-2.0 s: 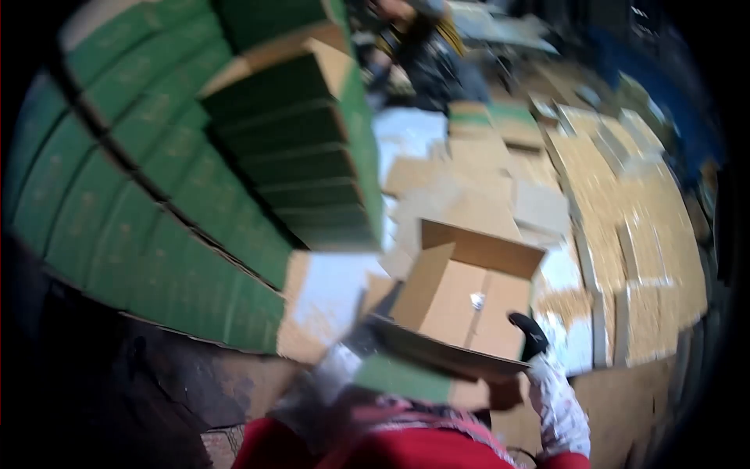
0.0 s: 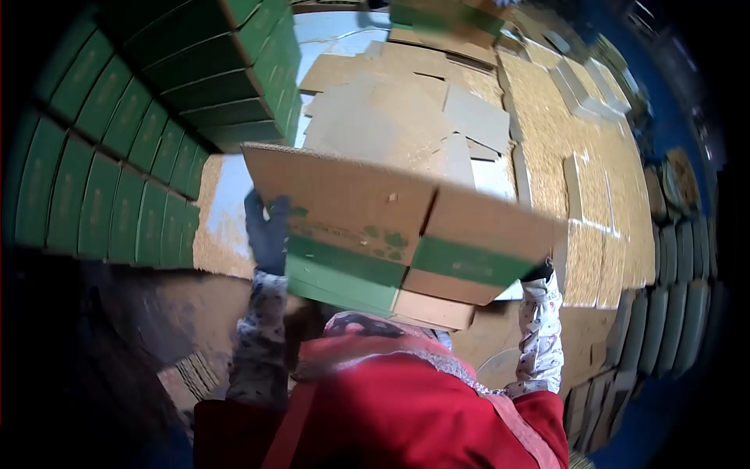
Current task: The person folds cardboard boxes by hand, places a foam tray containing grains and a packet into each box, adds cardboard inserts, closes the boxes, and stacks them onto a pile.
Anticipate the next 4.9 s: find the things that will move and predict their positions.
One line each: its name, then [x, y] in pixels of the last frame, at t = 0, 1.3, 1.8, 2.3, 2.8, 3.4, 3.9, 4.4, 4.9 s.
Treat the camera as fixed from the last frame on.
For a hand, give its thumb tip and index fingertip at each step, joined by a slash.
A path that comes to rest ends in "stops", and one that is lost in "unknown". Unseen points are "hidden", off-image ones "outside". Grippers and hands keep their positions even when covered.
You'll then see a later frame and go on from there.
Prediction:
green and brown cardboard box: [398, 229] [401, 270] [413, 227] [421, 219] [425, 217] [423, 270] [439, 221] [425, 235] [425, 235]
white foam tray of grains: [592, 264] [592, 264] [592, 264] [584, 267] [583, 242] [446, 210] [426, 228] [438, 231] [438, 231]
left hand: [292, 199]/[267, 189] [405, 297]/[412, 235] [358, 300]/[370, 290] [362, 188]/[381, 178] [370, 184]/[389, 168] [364, 144]/[389, 141] [370, 164]/[367, 131] [326, 150]/[317, 144] [362, 105]/[357, 94]
right hand: [506, 247]/[498, 230] [475, 143]/[488, 122] [434, 306]/[427, 290] [575, 294]/[580, 304] [598, 295]/[587, 276] [509, 277]/[521, 218] [465, 267]/[473, 254] [490, 269]/[494, 250] [497, 254]/[502, 254]

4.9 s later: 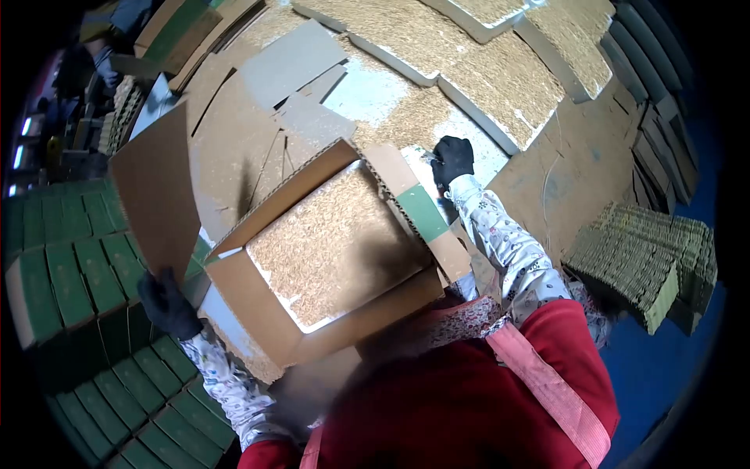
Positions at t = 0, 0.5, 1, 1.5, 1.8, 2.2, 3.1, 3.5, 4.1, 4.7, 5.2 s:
green and brown cardboard box: [326, 252] [326, 252] [314, 273] [327, 258] [308, 257] [38, 240] hidden hidden hidden hidden hidden
green and brown cardboard box: [376, 298] [376, 298] [376, 298] [376, 298] [376, 298] [376, 298] [376, 298] [342, 258] [298, 337] [293, 347] [304, 341]
flat cardboard insert sheet: [158, 193] [310, 272] [306, 303] hidden hidden hidden hidden hidden hidden hidden hidden
small colorful printed packet: [428, 162] [387, 154] [335, 297] hidden hidden hidden hidden hidden hidden hidden hidden
left hand: [168, 272]/[159, 270] [309, 359]/[312, 347] [277, 378]/[270, 345] [333, 323]/[307, 280] [260, 333]/[252, 305] [84, 400]/[78, 391] [67, 379]/[69, 396] [273, 313]/[257, 314] [321, 388]/[278, 383] [301, 401]/[241, 384] [308, 383]/[251, 356]
right hand: [434, 161]/[438, 154] [427, 179]/[431, 165] [425, 282]/[368, 264] [335, 266]/[307, 229] [364, 222]/[356, 203] [91, 239]/[88, 204] [58, 300]/[49, 289] [401, 199]/[411, 166] [324, 397]/[293, 405] [292, 347]/[282, 337] [233, 310]/[205, 289]

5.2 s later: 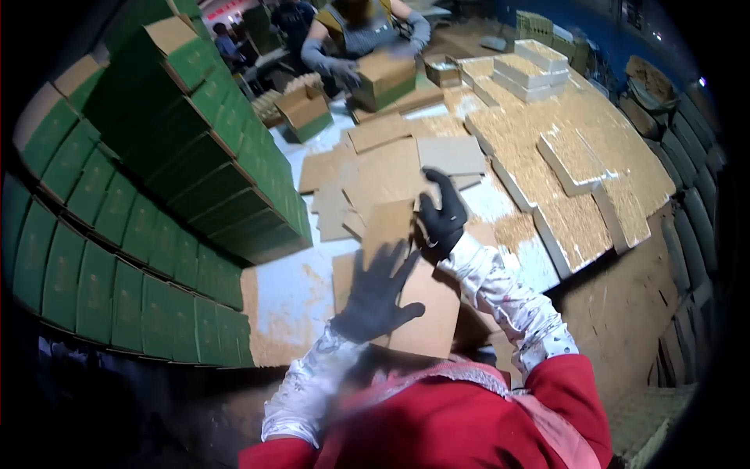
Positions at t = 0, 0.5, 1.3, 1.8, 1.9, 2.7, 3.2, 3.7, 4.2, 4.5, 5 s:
green and brown cardboard box: [410, 281] [434, 247] [432, 261] [436, 257] [434, 268] [445, 271] [445, 271] [445, 271] [445, 271] [445, 271] [438, 258]
white foam tray of grains: [574, 232] [574, 232] [568, 245] [495, 170] [451, 173] [439, 275] [447, 266] [447, 266] [447, 266] hidden hidden
flat cardboard insert sheet: hidden hidden hidden hidden hidden [336, 202] [381, 182] [374, 166] [457, 234] [455, 263] [437, 262]
small colorful printed packet: hidden hidden hidden hidden hidden hidden [512, 255] [505, 258] [502, 268] [505, 269] [465, 237]
left hand: [406, 300]/[392, 248] [383, 326]/[390, 318] [368, 258]/[373, 240] [367, 245]/[365, 226] [352, 230]/[360, 221] [363, 225]/[350, 202] [372, 196]/[355, 176] [345, 171]/[340, 168] [413, 279]/[424, 270] [423, 309]/[430, 301] [400, 304]/[425, 277]
right hand: [427, 202]/[432, 178] [431, 287]/[419, 272] [567, 280]/[581, 275] [547, 238]/[552, 211] [520, 231]/[523, 194] [479, 287]/[485, 275] [522, 260]/[526, 254] [510, 280]/[510, 268] [508, 285]/[508, 273] [507, 281]/[506, 272] [484, 263]/[483, 258]

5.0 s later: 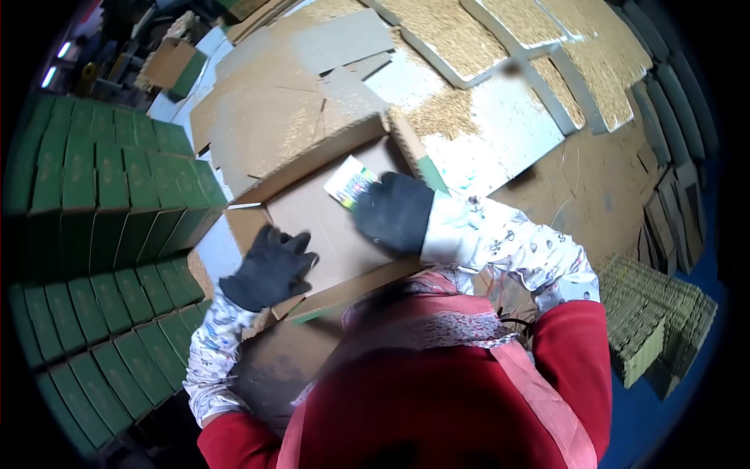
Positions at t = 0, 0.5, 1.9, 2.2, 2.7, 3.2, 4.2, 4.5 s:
green and brown cardboard box: hidden hidden [44, 236] [50, 214] hidden hidden hidden hidden
green and brown cardboard box: [364, 283] [364, 283] [364, 283] [364, 283] [364, 283] [357, 220] [364, 207] [356, 225]
stack of green cardboard boxes: [129, 199] [129, 199] [99, 220] [111, 202] [123, 203] stops
left hand: [298, 293]/[317, 251] [323, 266]/[284, 225] unknown
right hand: [390, 215]/[388, 205] [379, 212]/[372, 160] [48, 173]/[36, 144] [173, 215]/[168, 181] [177, 212]/[165, 191] [446, 168]/[454, 149] [411, 221]/[355, 190] [401, 64]/[320, 7]

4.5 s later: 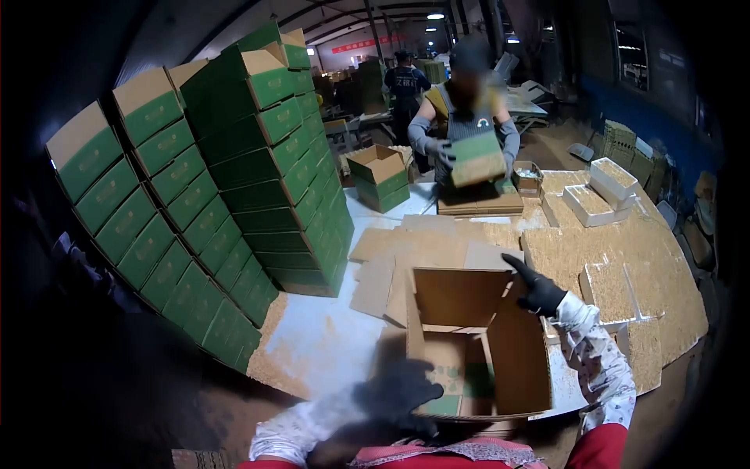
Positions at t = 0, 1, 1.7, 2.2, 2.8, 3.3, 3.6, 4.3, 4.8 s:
green and brown cardboard box: [478, 342] [436, 341] [485, 343] [486, 342] [445, 405] [481, 357] [475, 358] stops
white foam tray of grains: [607, 293] [607, 293] [606, 297] [546, 271] [477, 346] [473, 362] stops
flat cardboard insert sheet: hidden hidden hidden hidden [380, 284] [380, 284] [380, 284] [395, 261] [383, 247]
left hand: [432, 427]/[443, 391] [383, 355]/[398, 350] [434, 331]/[440, 316] [438, 317]/[438, 303] [422, 321]/[426, 304] [428, 322]/[439, 301] [410, 297]/[406, 285] [396, 308]/[393, 307] [423, 270]/[415, 264]
right hand: [520, 304]/[508, 259] [458, 371]/[464, 356] [599, 315]/[606, 325] [574, 321]/[582, 299] [510, 386]/[534, 342] [508, 391]/[519, 367] [549, 347]/[553, 330] [540, 393]/[549, 384] [543, 389]/[544, 387]

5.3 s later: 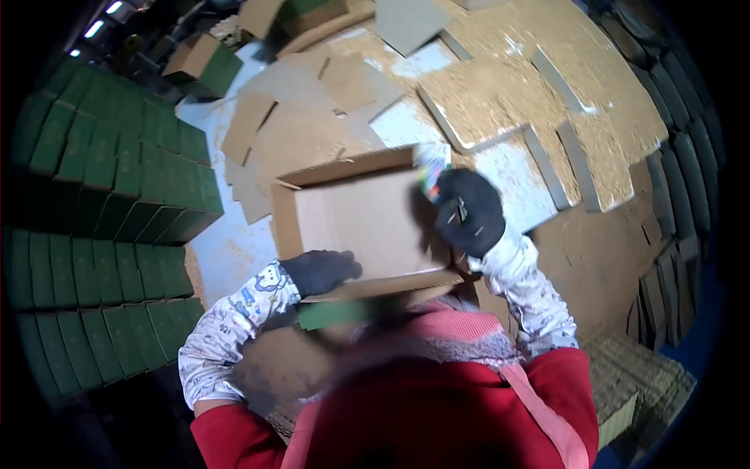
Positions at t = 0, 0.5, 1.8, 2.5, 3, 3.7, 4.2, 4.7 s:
green and brown cardboard box: [363, 225] [368, 223] [208, 254] stops
green and brown cardboard box: [352, 301] [352, 301] [352, 301] [333, 262] [328, 302] [300, 298] [287, 259] [358, 225]
flat cardboard insert sheet: [366, 225] [199, 259] stops
small colorful printed packet: [431, 170] [376, 220] [202, 255] stops
left hand: [344, 282]/[354, 272] [342, 278]/[353, 229] [233, 310]/[219, 310] [271, 264]/[262, 264] [336, 331]/[316, 314] [283, 282]/[266, 257] [261, 272]/[251, 246] [282, 236]/[287, 215]
right hand: [451, 202]/[448, 192] [428, 257]/[391, 228] [423, 225]/[421, 214] [452, 201]/[454, 195] [342, 294]/[316, 234] [309, 230]/[291, 214] [356, 275]/[354, 254] [524, 206]/[547, 183]

